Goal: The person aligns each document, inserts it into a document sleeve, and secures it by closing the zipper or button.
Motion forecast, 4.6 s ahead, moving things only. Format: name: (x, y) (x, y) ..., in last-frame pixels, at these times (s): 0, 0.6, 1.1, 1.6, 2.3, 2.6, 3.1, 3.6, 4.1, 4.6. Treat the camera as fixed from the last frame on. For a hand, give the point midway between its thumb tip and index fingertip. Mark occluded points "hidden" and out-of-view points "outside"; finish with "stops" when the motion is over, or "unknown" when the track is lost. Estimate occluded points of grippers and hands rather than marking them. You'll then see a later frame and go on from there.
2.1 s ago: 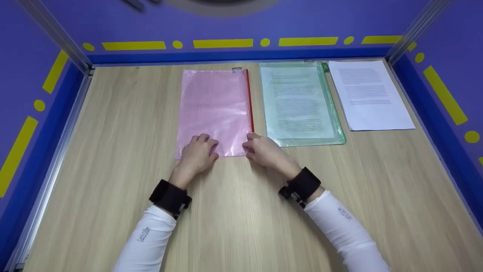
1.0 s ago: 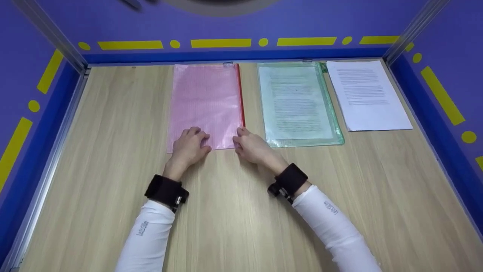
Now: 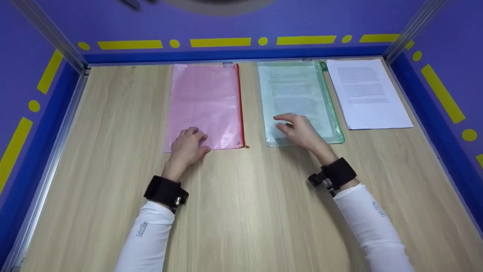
stack of white printed pages: (366, 92) (366, 92) (366, 92) (368, 92) (368, 92) (370, 91) (367, 93) (348, 91) (317, 92) (292, 103)
left hand: (211, 145) (211, 145) (211, 146) (211, 145) (211, 145) (211, 145) (211, 145) (211, 145) (213, 138) (228, 125)
right hand: (278, 125) (344, 110) (352, 117) (353, 117) (360, 113) (364, 112) (368, 107) (355, 103) (327, 111) (295, 120)

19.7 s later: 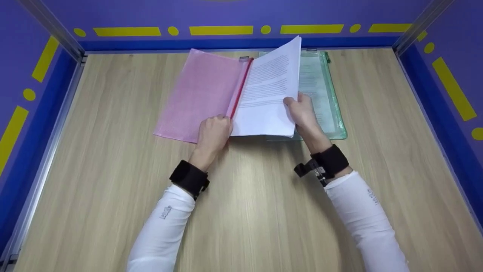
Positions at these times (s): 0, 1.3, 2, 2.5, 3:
stack of white printed pages: (266, 93) (253, 101) (241, 99) (229, 98) (220, 98)
right hand: (286, 99) (282, 113) (274, 114) (262, 115) (253, 114)

